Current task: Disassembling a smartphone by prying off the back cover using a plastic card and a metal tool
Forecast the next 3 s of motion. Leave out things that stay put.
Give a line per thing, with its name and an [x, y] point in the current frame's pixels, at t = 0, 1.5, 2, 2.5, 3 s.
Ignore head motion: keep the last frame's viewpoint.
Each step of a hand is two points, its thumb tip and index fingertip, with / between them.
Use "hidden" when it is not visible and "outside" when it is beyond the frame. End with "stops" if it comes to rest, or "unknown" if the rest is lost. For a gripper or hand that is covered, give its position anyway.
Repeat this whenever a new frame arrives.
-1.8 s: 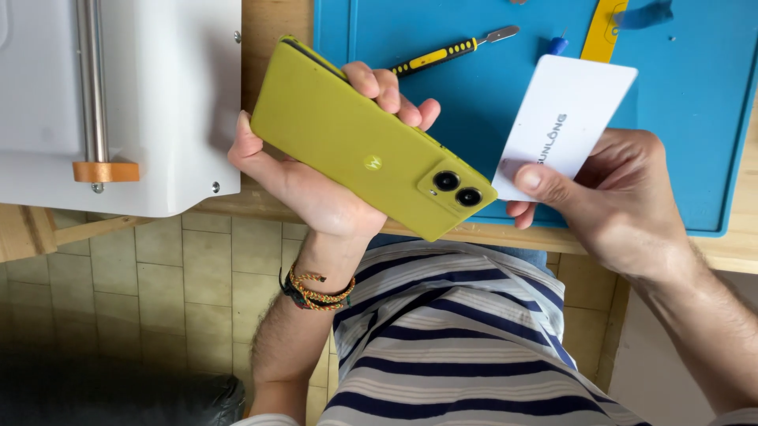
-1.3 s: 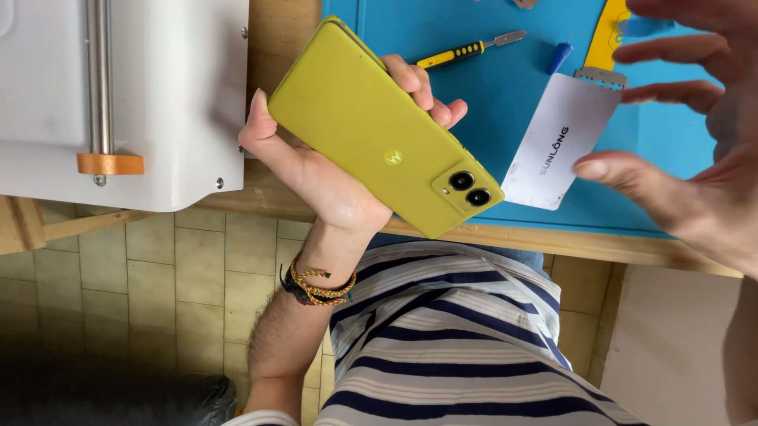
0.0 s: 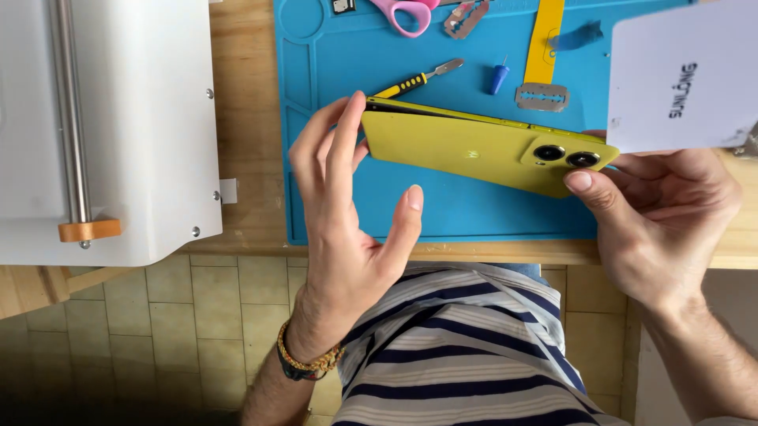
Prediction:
lime-green smartphone: [486, 148] [479, 158] [477, 173] [473, 148] [467, 146]
white plastic card: [687, 78] [665, 124] [649, 168] [679, 200] [707, 181]
left hand: [412, 187]/[357, 105] [580, 174]/[489, 144] [566, 157]/[486, 140] [561, 158]/[484, 153] [564, 166]/[483, 142]
right hand: [575, 177]/[620, 155] [567, 194]/[570, 175] [570, 195]/[539, 191] [632, 204]/[631, 190] [688, 178]/[699, 169]

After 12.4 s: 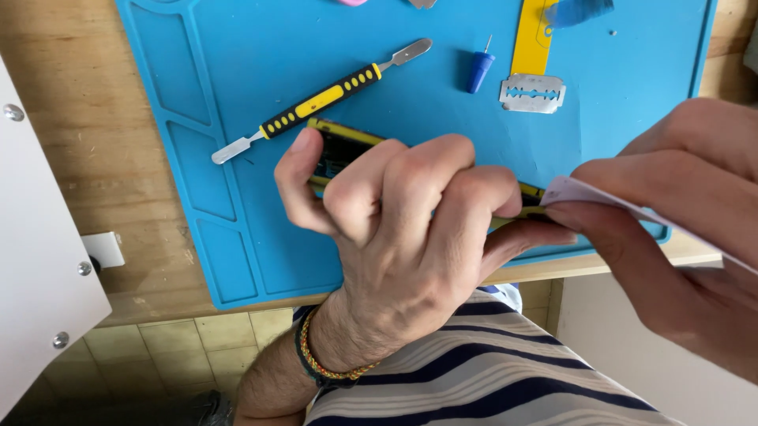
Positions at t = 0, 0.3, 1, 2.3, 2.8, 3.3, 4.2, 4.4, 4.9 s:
lime-green smartphone: [462, 180] [446, 187] [452, 211] [457, 239] [459, 242] [461, 204] [466, 182] stops
white plastic card: hidden [664, 205] [657, 230] [640, 270] [640, 275] [649, 229] [679, 203] [679, 210] [687, 209]
left hand: [596, 239]/[490, 203] [569, 247]/[482, 214] [610, 239]/[479, 226] [498, 206]/[491, 218] [478, 205]/[487, 221] [585, 178]/[576, 184] [564, 207]/[556, 185] [575, 212]/[551, 198] [600, 228]/[543, 188]

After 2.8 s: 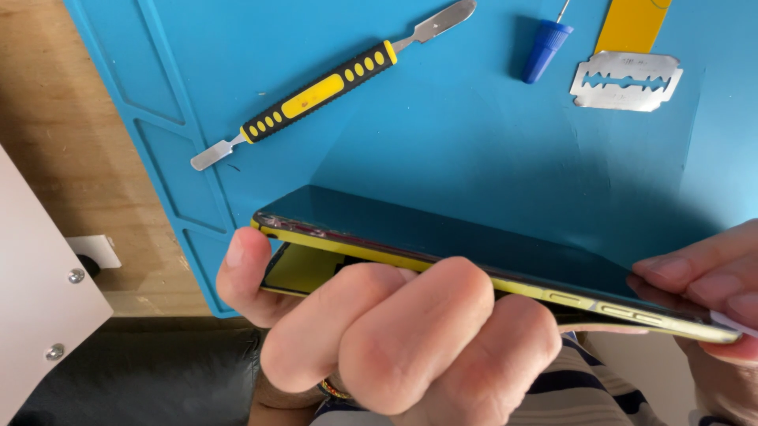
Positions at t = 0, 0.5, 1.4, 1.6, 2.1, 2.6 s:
lime-green smartphone: [491, 270] [499, 231] [506, 220] [506, 234] [506, 223] [527, 251]
white plastic card: [738, 324] outside outside outside outside hidden
left hand: [511, 331]/[527, 312] [714, 284]/[700, 307] [662, 318]/[655, 282] [684, 343]/[641, 302] [725, 366]/[627, 265] [708, 326]/[636, 289]
right hand: [722, 341]/[738, 306] [739, 288]/[721, 262] [751, 250]/[700, 227] [745, 257]/[689, 234] [746, 267]/[710, 237] unknown

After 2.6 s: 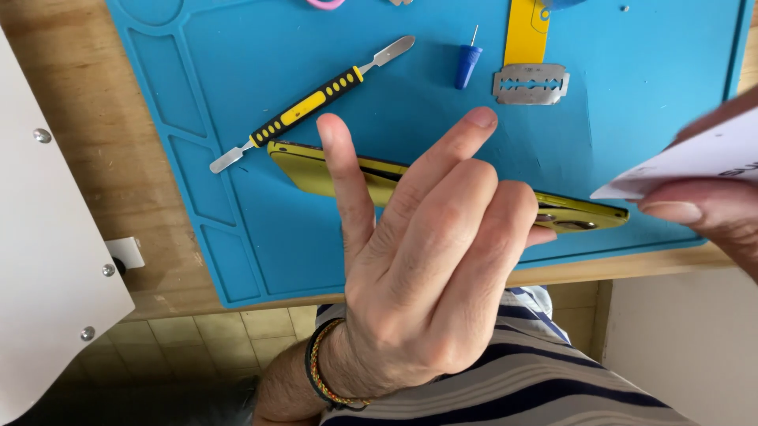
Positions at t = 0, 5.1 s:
left hand: [544, 214]/[519, 212] [564, 263]/[515, 226]

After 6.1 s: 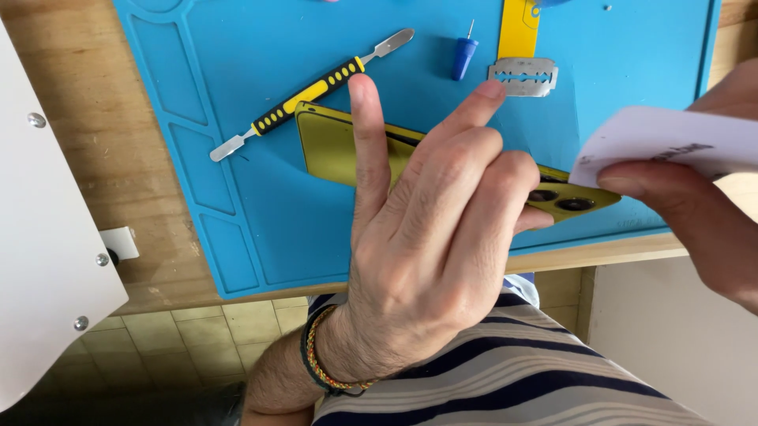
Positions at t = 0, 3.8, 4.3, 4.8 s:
lime-green smartphone: [456, 163] [472, 182] [477, 167] [474, 156]
left hand: [563, 215]/[513, 188] [467, 207]/[513, 249] [468, 192]/[517, 234] [471, 172]/[523, 215]

